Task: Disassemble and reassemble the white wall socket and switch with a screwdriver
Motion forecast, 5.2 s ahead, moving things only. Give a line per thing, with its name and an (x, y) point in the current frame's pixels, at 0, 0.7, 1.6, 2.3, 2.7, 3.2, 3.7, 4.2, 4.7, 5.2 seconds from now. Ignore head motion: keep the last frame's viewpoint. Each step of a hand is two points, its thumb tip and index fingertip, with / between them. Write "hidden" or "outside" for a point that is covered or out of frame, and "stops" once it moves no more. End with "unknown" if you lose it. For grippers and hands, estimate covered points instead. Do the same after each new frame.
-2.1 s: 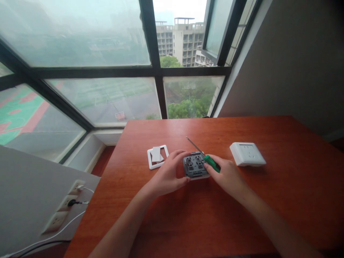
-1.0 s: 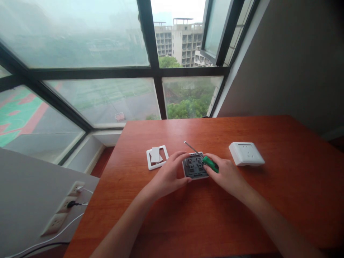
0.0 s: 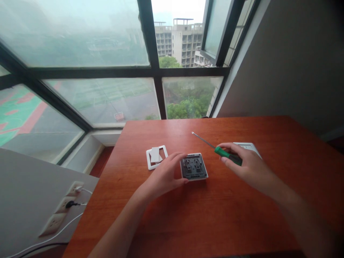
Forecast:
green-handled screwdriver: (219, 150) (226, 144) (204, 150) (224, 135) (214, 149) (201, 153) (197, 152) (185, 147) stops
right hand: (223, 157)/(218, 149) (236, 151)/(226, 140) (198, 158)/(198, 155) (234, 143)/(230, 133) (219, 147)/(220, 140) (206, 151)/(205, 146) (194, 147)/(197, 139) (179, 140)/(179, 134) (180, 139)/(179, 128) (175, 140)/(188, 137)

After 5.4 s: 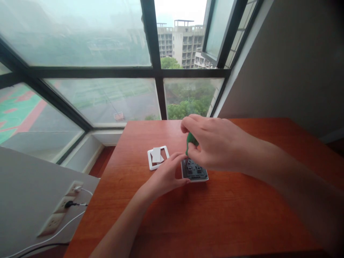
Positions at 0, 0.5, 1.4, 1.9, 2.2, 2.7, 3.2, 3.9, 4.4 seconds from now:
right hand: (189, 142)/(186, 136) (189, 141)/(188, 138) (190, 142)/(185, 135) (194, 143)/(183, 132) (185, 135)/(187, 125) (187, 140)/(178, 129) (189, 142)/(178, 125) (181, 141)/(190, 134) (181, 142)/(192, 138)

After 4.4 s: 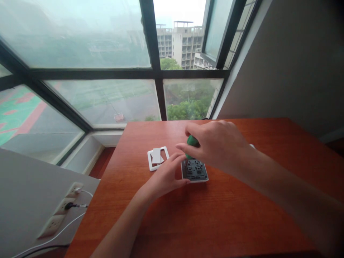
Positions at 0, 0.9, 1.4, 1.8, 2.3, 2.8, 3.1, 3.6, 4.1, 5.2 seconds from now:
green-handled screwdriver: (190, 150) (190, 150) (191, 150) (190, 151) (216, 141) (213, 156) (218, 157) (211, 159) (206, 155) (202, 155)
left hand: (188, 182)/(192, 157) (188, 182)/(191, 159) (188, 181)/(192, 159) (187, 182)/(190, 159) (175, 163)/(176, 155) (171, 167)/(170, 171) (181, 165)/(182, 166) (194, 170)/(193, 168) (194, 182)/(196, 159) (194, 183)/(196, 160)
right hand: (181, 142)/(192, 139) (192, 145)/(183, 137) (191, 145)/(187, 139) (182, 143)/(197, 141) (223, 131)/(228, 135) (220, 157)/(212, 162) (209, 167)/(212, 170) (204, 167)/(203, 170) (204, 164)/(207, 166) (201, 162)/(200, 164)

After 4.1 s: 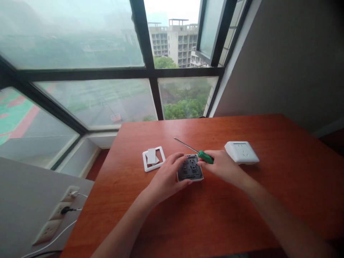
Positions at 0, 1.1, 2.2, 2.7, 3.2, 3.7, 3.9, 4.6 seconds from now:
green-handled screwdriver: (201, 154) (197, 154) (196, 155) (193, 157) (195, 157) (196, 156) (195, 156) (232, 138)
right hand: (199, 163)/(202, 165) (196, 161)/(196, 163) (200, 162)/(200, 166) (199, 164)/(200, 167) (199, 162)/(200, 165) (198, 161)/(200, 165) (198, 162)/(199, 165) (237, 142)/(235, 135)

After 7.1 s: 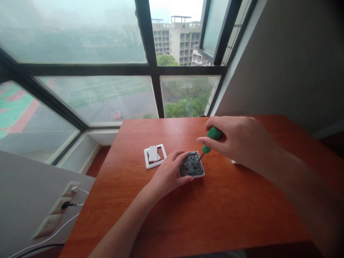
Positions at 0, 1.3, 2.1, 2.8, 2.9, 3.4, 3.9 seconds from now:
right hand: (200, 139)/(210, 134) (212, 138)/(211, 127) (203, 142)/(207, 124) (215, 142)/(207, 126) (215, 142)/(206, 130) (214, 143)/(207, 126) (211, 144)/(205, 129)

